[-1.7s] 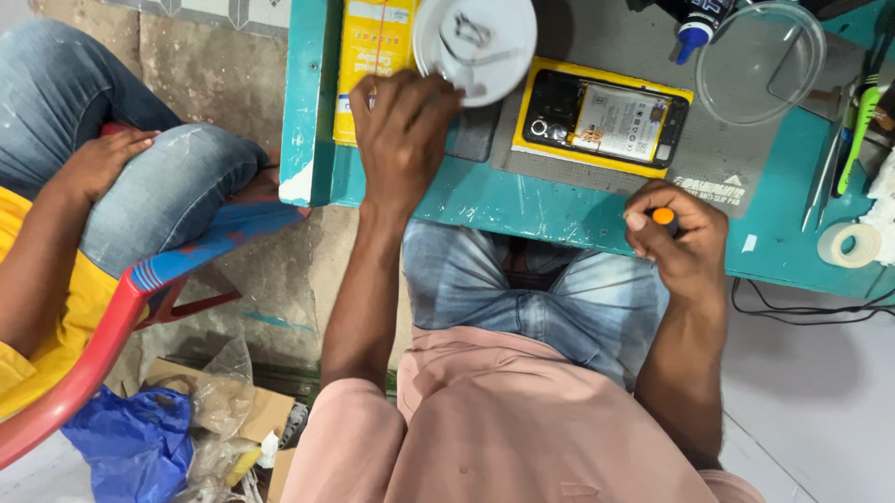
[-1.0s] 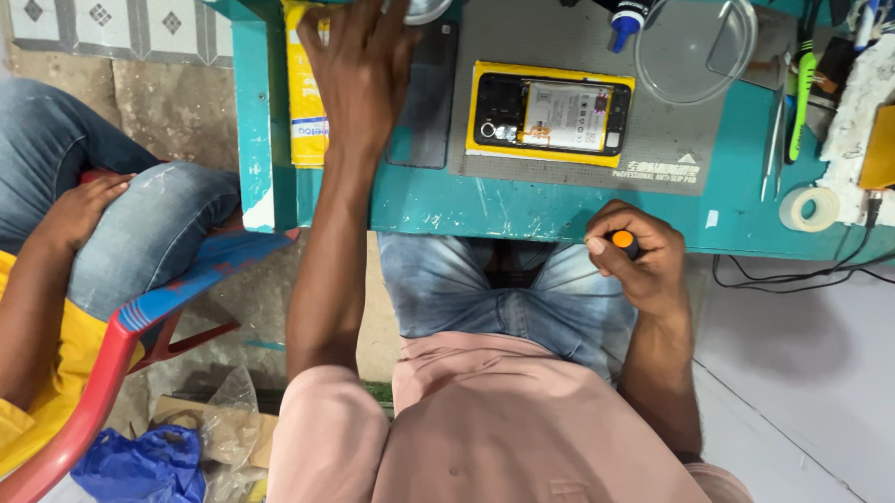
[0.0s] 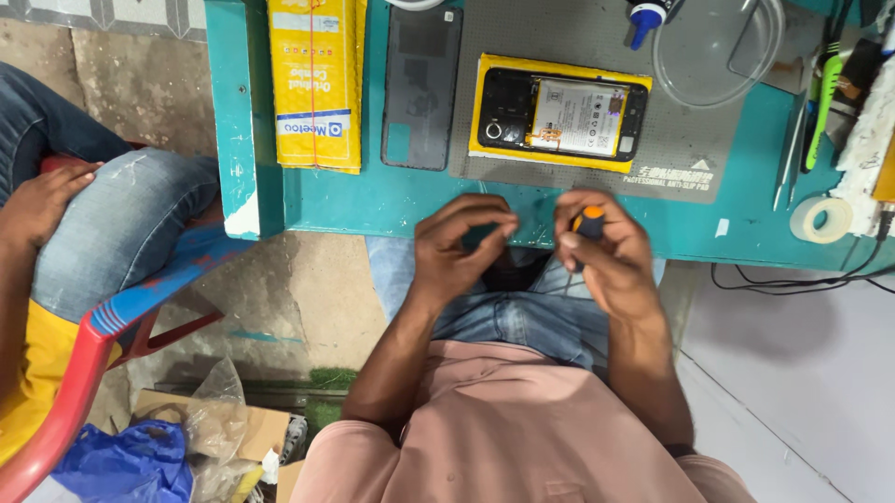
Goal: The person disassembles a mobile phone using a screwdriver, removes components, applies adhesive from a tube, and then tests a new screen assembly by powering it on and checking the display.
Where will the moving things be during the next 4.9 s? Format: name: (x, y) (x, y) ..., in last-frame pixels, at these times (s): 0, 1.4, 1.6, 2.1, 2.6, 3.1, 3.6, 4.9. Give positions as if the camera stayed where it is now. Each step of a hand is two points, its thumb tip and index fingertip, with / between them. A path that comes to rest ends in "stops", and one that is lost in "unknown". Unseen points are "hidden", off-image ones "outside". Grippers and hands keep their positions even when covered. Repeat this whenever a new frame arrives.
black and orange screwdriver: (587, 231) (617, 209) (601, 221) (582, 216) (584, 155) (554, 157) (554, 156) (519, 99)
left hand: (510, 227)/(510, 217) (504, 207)/(482, 173) (504, 208)/(477, 163) (503, 203)/(472, 156) (504, 162)/(496, 134) (478, 174)/(479, 131) (479, 170)/(461, 124) (439, 160)/(445, 119)
right hand: (566, 240)/(565, 200) (581, 209)/(691, 201) (568, 215)/(667, 221) (551, 215)/(630, 213) (557, 157)/(636, 145) (530, 163)/(584, 155) (534, 158)/(587, 145) (487, 137)/(528, 68)

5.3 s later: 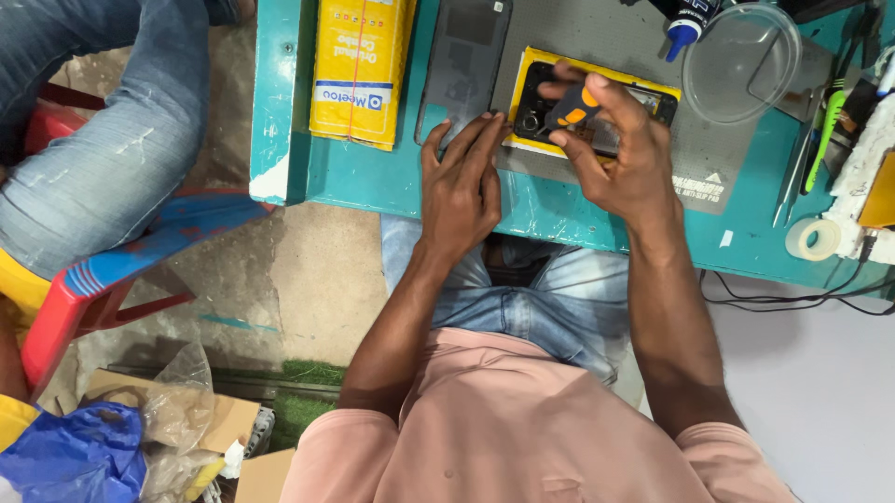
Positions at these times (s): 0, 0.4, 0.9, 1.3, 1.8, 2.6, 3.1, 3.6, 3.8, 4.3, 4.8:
black and orange screwdriver: (572, 109) (569, 112) (562, 112) (556, 112) (565, 116) (560, 114) (554, 113) (560, 118) (556, 118) (550, 125) (543, 134)
right hand: (552, 133)/(590, 84) (560, 140)/(590, 94) (539, 139)/(583, 84) (533, 141)/(577, 90) (537, 139)/(597, 93) (550, 136)/(577, 96) (543, 143)/(576, 100) (541, 142)/(577, 96) (533, 142)/(581, 99) (538, 145)/(566, 113) (522, 144)/(565, 116)

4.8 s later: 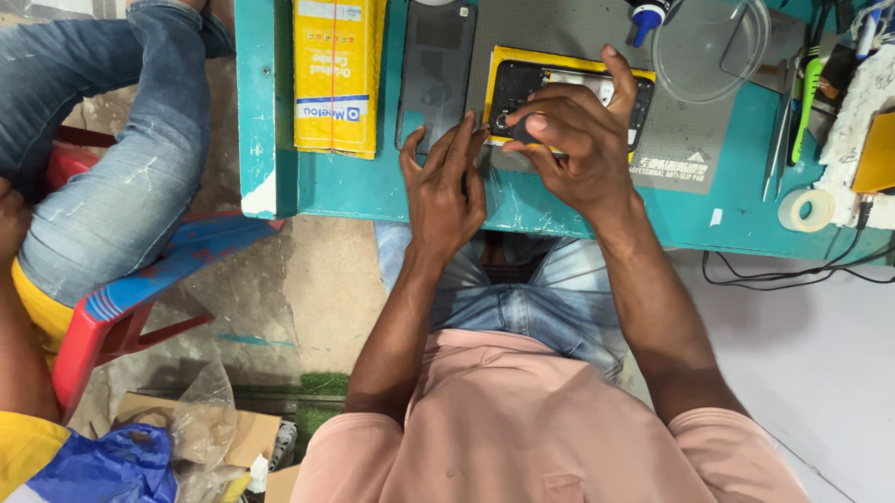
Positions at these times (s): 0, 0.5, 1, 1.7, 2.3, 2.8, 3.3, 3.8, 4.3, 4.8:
black and orange screwdriver: (523, 131) (525, 131) (718, 114) (723, 122) (711, 160) stops
black smartphone without back cover: (571, 84) (571, 84) (571, 84) (571, 84) (580, 103) (593, 102) (613, 211) (553, 337) (524, 441) (557, 476)
left hand: (468, 164)/(467, 111) (466, 164)/(467, 110) (464, 164)/(463, 112) (467, 164)/(472, 119) (466, 161)/(469, 114) (466, 164)/(467, 115) (522, 188)/(564, 157) (488, 288)/(558, 294) (453, 347)/(553, 357) (490, 368)/(587, 383)
right hand: (497, 142)/(529, 111) (492, 145)/(533, 114) (654, 125)/(792, 84) (702, 142)/(757, 109) (566, 158)/(570, 95) (585, 153)/(588, 88) (662, 229)/(563, 202) (599, 333)/(521, 307) (562, 397)/(538, 393) (641, 425)/(598, 387)

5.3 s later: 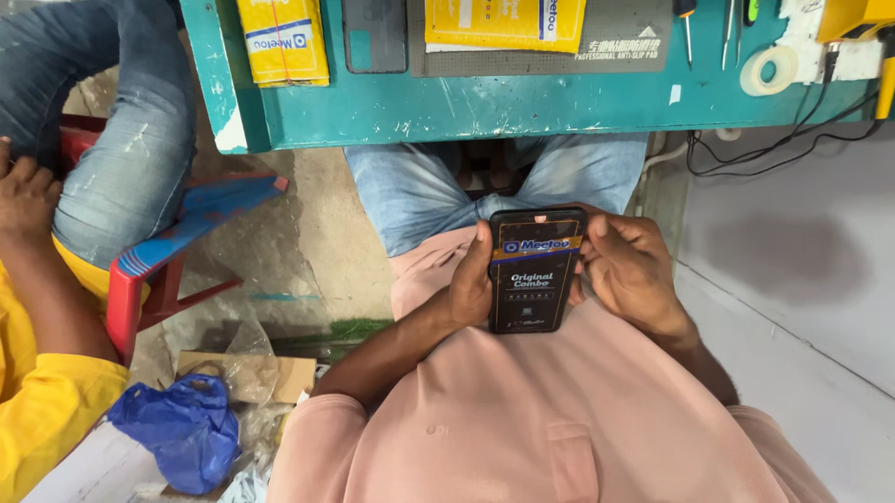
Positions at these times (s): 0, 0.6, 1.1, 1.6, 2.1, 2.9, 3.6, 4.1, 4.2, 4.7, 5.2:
black smartphone without back cover: (534, 271) (531, 246) (532, 231) (530, 227) (530, 227) (529, 221) (527, 219) (526, 221) (526, 222) (524, 216) (523, 215)
left hand: (476, 224)/(567, 240) (478, 209)/(539, 218) (476, 193)/(546, 203) (475, 186)/(550, 198) (476, 187)/(547, 203) (473, 180)/(546, 187) (471, 178)/(553, 190) (468, 183)/(548, 191) (470, 182)/(547, 190) (464, 169)/(554, 186) (463, 169)/(544, 170)
right hand: (605, 219)/(550, 222) (599, 185)/(587, 225) (597, 168)/(581, 208) (594, 163)/(576, 203) (592, 163)/(582, 203) (594, 159)/(581, 199) (592, 159)/(577, 199) (590, 160)/(577, 200) (589, 159)/(577, 199) (587, 156)/(574, 197) (587, 151)/(571, 194)

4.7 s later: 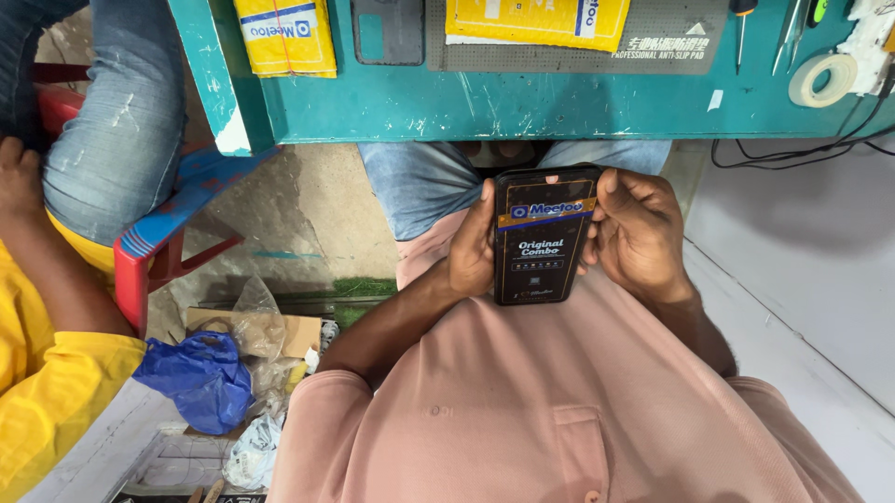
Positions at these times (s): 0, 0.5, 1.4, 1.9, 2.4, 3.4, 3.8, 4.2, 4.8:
left hand: (482, 180)/(577, 203) (480, 177)/(568, 182) (479, 186)/(553, 199) (478, 186)/(547, 191) (479, 184)/(546, 193) (481, 187)/(552, 189) (479, 188)/(554, 189) (479, 192)/(544, 192) (478, 194)/(542, 196)

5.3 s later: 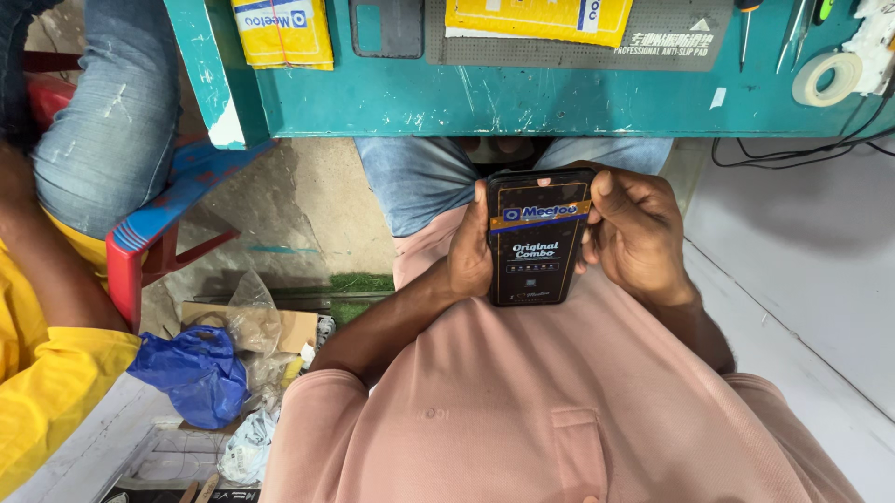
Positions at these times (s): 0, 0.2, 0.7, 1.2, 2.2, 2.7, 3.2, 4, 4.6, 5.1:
black smartphone without back cover: (536, 238) (536, 238) (537, 238) (537, 237) (536, 237) (536, 234) (537, 233) (536, 235) (527, 210) (509, 163)
left hand: (475, 187)/(557, 197) (475, 187)/(555, 190) (477, 188)/(546, 196) (478, 192)/(541, 193) (468, 182)/(581, 202) (469, 179)/(577, 190) (474, 181)/(557, 193) (470, 180)/(574, 197) (456, 164)/(561, 162) (413, 131)/(531, 97)
right hand: (612, 179)/(595, 217) (612, 178)/(596, 218) (613, 179)/(600, 221) (614, 178)/(585, 210) (611, 177)/(592, 217) (612, 173)/(592, 211) (614, 172)/(583, 208) (612, 173)/(589, 216) (625, 171)/(566, 165) (605, 191)/(534, 216)

